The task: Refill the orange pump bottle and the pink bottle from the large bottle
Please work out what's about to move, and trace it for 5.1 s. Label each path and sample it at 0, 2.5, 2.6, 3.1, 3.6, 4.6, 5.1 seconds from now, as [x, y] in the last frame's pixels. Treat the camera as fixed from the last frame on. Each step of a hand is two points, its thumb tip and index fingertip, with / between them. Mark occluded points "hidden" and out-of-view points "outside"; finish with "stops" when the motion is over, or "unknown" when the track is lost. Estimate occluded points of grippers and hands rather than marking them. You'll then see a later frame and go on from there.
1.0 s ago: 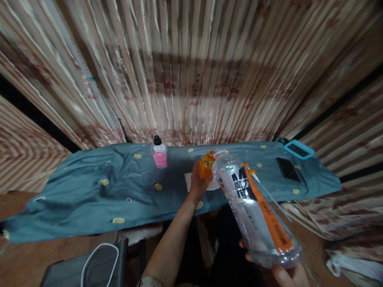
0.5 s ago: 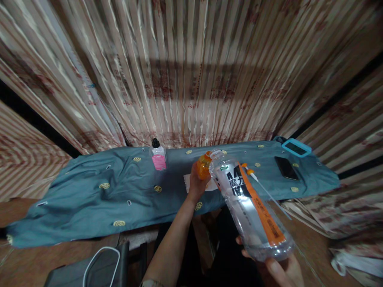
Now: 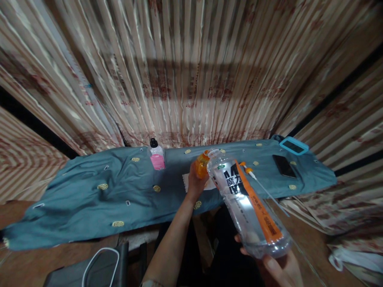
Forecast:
large clear bottle with silver and orange label: [247, 205] [247, 205] [246, 205] [244, 206] [244, 204] [239, 199] [245, 201]
right hand: [260, 248]/[256, 230] [258, 248]/[257, 229] [256, 251]/[253, 231] [257, 253]/[251, 228] [264, 247]/[254, 218] [264, 232]/[249, 214] [274, 236]/[254, 217]

